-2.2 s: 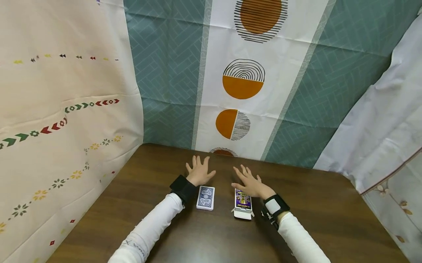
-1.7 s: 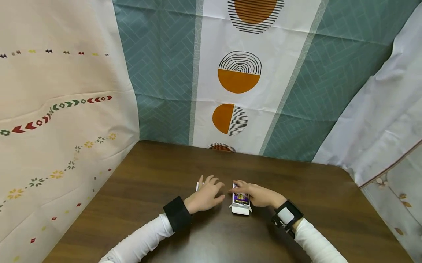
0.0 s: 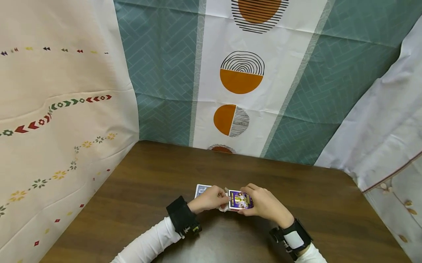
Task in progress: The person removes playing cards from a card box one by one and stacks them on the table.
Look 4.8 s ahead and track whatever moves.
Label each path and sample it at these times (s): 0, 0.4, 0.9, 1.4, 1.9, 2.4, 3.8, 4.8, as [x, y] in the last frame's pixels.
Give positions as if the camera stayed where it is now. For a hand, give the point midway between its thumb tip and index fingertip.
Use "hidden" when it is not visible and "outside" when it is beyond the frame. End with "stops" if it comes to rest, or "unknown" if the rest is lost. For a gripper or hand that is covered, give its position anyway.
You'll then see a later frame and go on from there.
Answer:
purple card box: [240, 200] [240, 199] [244, 197] [245, 197] [245, 195] [247, 195] [246, 198] [247, 200]
blue-backed playing card: hidden hidden [227, 195] [223, 190] [207, 191] [202, 186] [211, 193] [214, 196]
left hand: [226, 204] [227, 201] [222, 197] [211, 189] [197, 181] [192, 177] [197, 182] [197, 184]
right hand: [238, 203] [238, 201] [241, 200] [242, 200] [243, 198] [245, 198] [244, 202] [244, 203]

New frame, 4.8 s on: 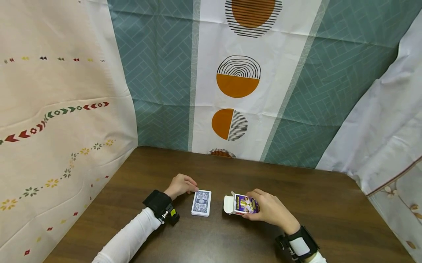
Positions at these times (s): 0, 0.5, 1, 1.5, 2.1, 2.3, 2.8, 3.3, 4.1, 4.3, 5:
blue-backed playing card: [201, 202] [194, 195] [194, 195] [194, 195] [194, 195] [194, 195] [194, 195] [194, 195] [194, 195] hidden hidden
blue-backed playing card: hidden hidden hidden hidden [225, 199] [224, 198] [222, 194] [219, 187] [199, 192] [199, 196] [200, 198]
left hand: [195, 189] [196, 183] [227, 202] [228, 210] [222, 206] [219, 204] [212, 199] [206, 183] [191, 183] [191, 186] [193, 188]

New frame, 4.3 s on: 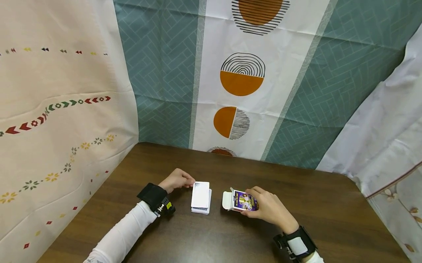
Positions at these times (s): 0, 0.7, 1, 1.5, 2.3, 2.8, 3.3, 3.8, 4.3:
left hand: [191, 183] [194, 186] [194, 186] [194, 186] [194, 187] [203, 190] [225, 207] stops

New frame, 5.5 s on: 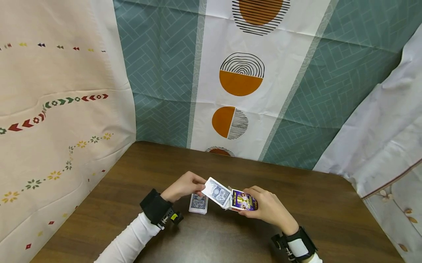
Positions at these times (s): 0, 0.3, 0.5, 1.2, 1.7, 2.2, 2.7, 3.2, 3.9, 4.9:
purple card box: [244, 201] [244, 200] [243, 201] [242, 203] [242, 203] [241, 204] [241, 204] [240, 205] [238, 207] [245, 201]
blue-backed playing card: [216, 191] [210, 187] [203, 188] [197, 196] [198, 197] [199, 196] [198, 197] [198, 199] [197, 204] [197, 204]
left hand: [204, 186] [198, 180] [194, 178] [191, 183] [192, 185] [192, 187] [192, 187] [193, 186] [222, 207] [217, 203]

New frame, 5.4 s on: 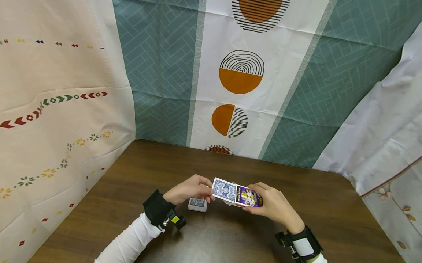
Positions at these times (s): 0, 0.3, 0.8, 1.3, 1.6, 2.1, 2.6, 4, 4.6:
blue-backed playing card: [225, 191] [219, 184] [200, 191] [199, 195] [197, 194] [197, 196] [198, 196] [196, 202] [196, 202]
blue-backed playing card: hidden hidden hidden hidden hidden hidden hidden [221, 195] [204, 192]
left hand: [212, 194] [204, 183] [194, 180] [192, 185] [192, 183] [190, 186] [189, 187] [209, 198] [195, 184]

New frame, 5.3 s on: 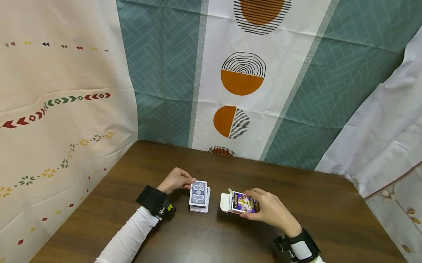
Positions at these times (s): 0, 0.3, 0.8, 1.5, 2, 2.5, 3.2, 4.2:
left hand: [192, 183] [193, 184] [194, 184] [194, 186] [193, 188] [198, 185] [226, 212] [215, 204]

